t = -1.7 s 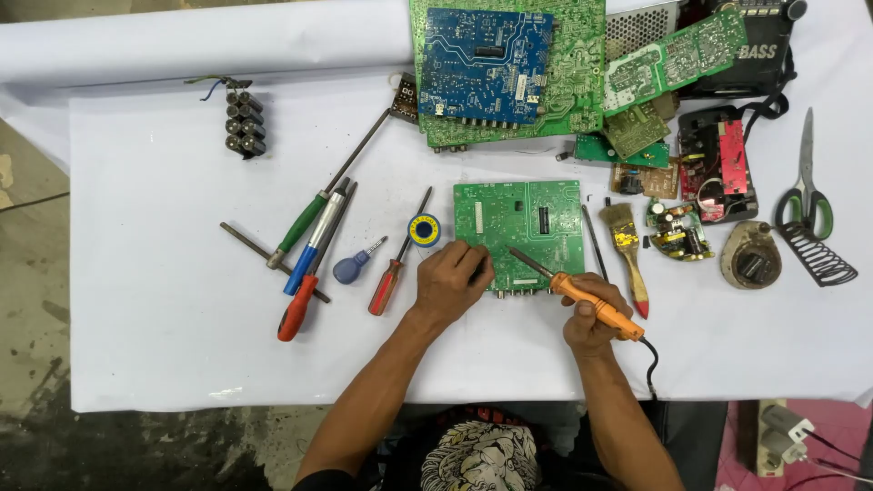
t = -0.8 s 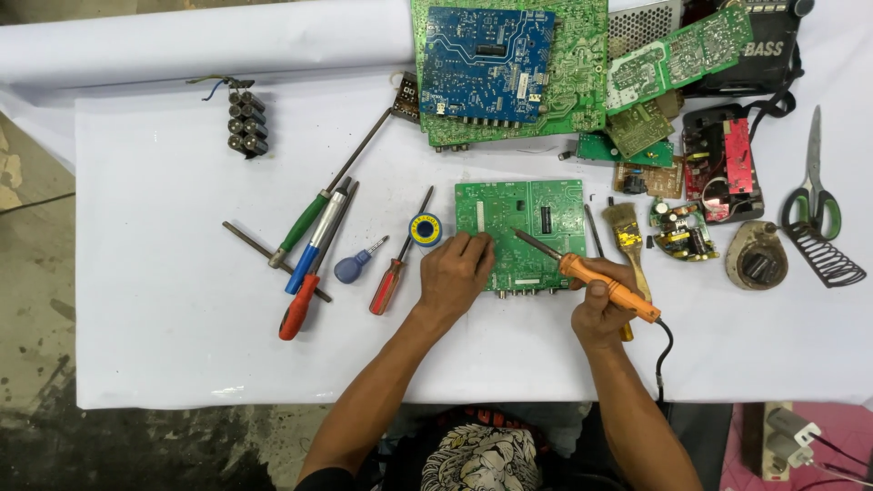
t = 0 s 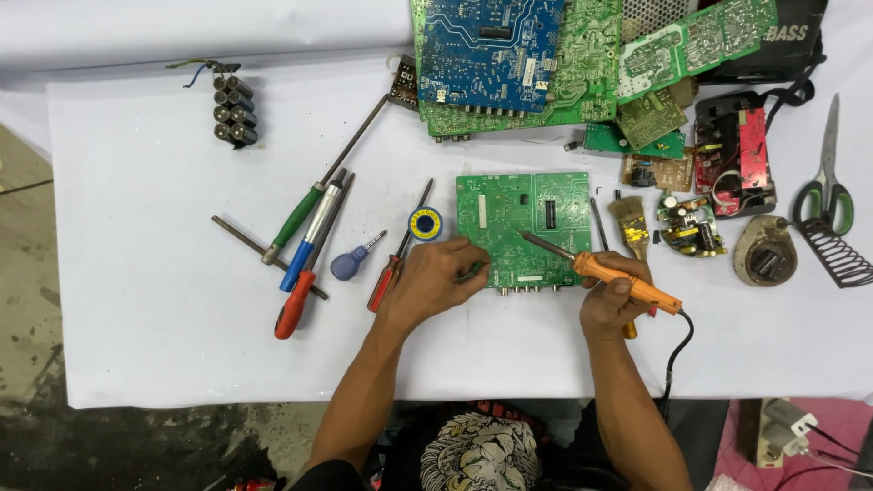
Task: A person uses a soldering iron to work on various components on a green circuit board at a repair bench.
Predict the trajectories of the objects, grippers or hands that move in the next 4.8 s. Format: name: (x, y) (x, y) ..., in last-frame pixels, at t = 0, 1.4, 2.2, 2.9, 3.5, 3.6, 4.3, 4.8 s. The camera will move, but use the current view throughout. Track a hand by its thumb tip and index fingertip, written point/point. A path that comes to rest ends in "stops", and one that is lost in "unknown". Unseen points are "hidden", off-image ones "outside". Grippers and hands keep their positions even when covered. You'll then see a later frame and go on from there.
orange-handled soldering iron: (603, 273) (574, 324) (572, 323) (572, 323) (572, 323) (573, 323) (532, 286) (529, 276)
right hand: (629, 281)/(605, 265) (581, 338)/(569, 312) (577, 334)/(565, 309) (576, 334)/(564, 309) (575, 334)/(564, 309) (575, 334)/(562, 309) (525, 295)/(522, 288) (522, 286)/(517, 276)

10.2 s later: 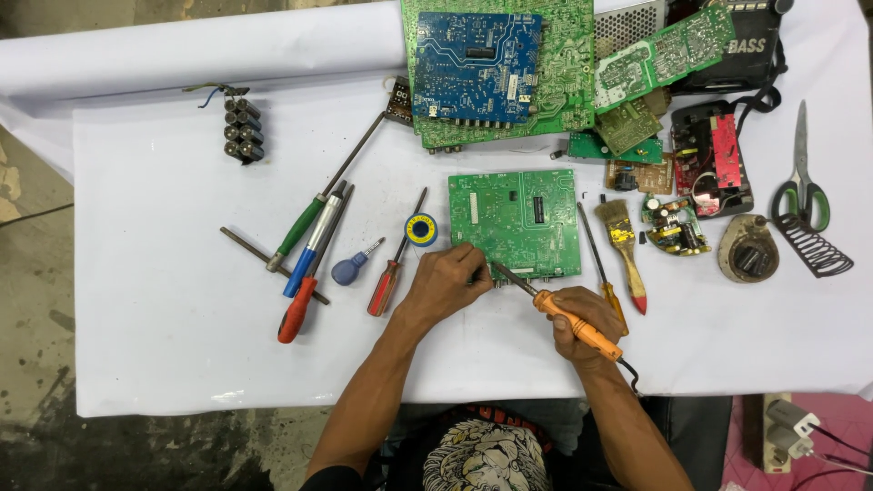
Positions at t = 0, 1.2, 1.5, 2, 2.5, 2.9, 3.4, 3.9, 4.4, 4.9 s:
orange-handled soldering iron: (558, 311) (560, 312) (557, 310) (558, 310) (572, 306) (566, 275) (512, 266) (515, 266) (518, 262) (570, 311)
right hand: (557, 310)/(555, 303) (561, 311)/(556, 303) (558, 309)/(556, 302) (559, 307)/(555, 302) (574, 314)/(571, 299) (543, 291)/(549, 279) (495, 271)/(490, 269) (495, 276)/(497, 272) (494, 275)/(502, 267) (572, 328)/(570, 301)

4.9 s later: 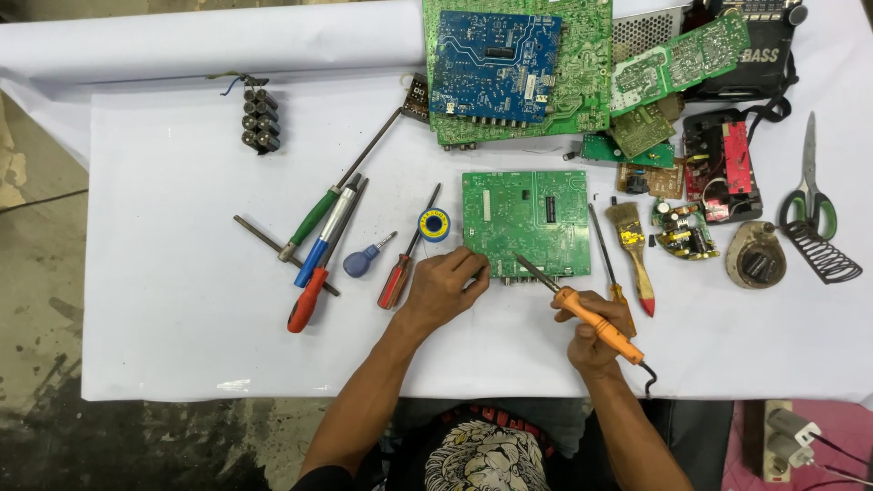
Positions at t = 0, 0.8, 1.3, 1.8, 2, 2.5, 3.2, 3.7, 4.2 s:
orange-handled soldering iron: (580, 311) (570, 311) (567, 307) (565, 306) (566, 306) (574, 300) (576, 283) stops
right hand: (582, 327)/(579, 302) (576, 324)/(570, 306) (572, 319)/(567, 302) (570, 316)/(567, 301) (570, 315)/(566, 300) (583, 309)/(576, 292) (584, 283)/(573, 274) stops

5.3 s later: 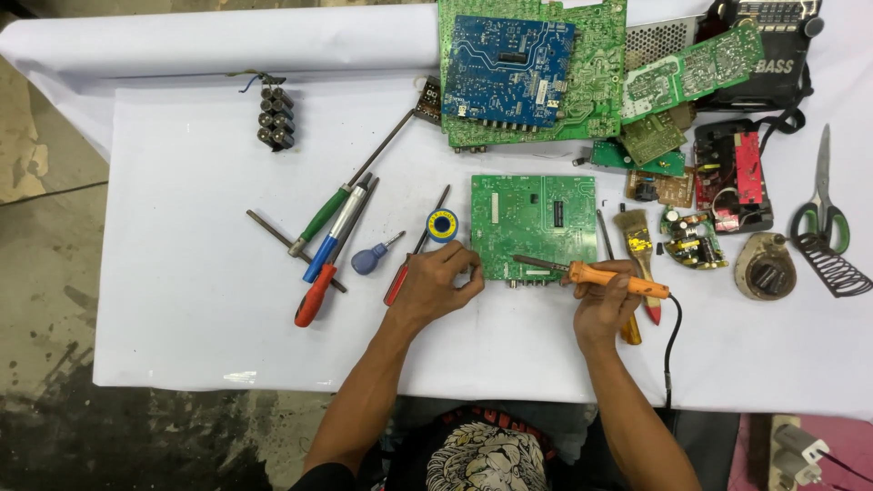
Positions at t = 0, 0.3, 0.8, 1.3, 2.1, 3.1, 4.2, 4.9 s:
orange-handled soldering iron: (592, 276) (583, 283) (578, 286) (575, 285) (572, 285) (572, 283) (659, 173) (600, 206)
left hand: (478, 265)/(477, 265) (486, 267)/(484, 267) (485, 265)/(484, 268) (485, 264)/(482, 268) (485, 264)/(482, 268) (484, 264)/(482, 266) (502, 212)/(501, 211) (505, 203)/(505, 201)
right hand: (631, 275)/(595, 268) (609, 285)/(584, 277) (599, 285)/(577, 279) (595, 284)/(575, 278) (592, 282)/(572, 277) (590, 281)/(572, 275) (698, 181)/(668, 153) (633, 201)/(594, 193)

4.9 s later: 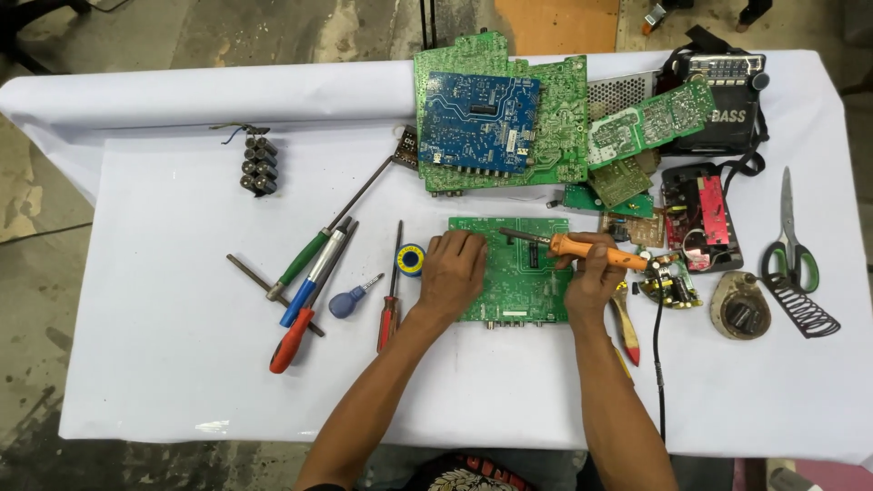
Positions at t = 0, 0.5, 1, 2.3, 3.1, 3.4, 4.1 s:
orange-handled soldering iron: (574, 248) (585, 256) (587, 251) (594, 245) (586, 250) stops
right hand: (605, 244)/(568, 236) (616, 250)/(582, 249) (624, 245)/(584, 240) (626, 236)/(593, 236) (616, 243)/(586, 245) (612, 247)/(583, 248) (608, 246)/(579, 245)

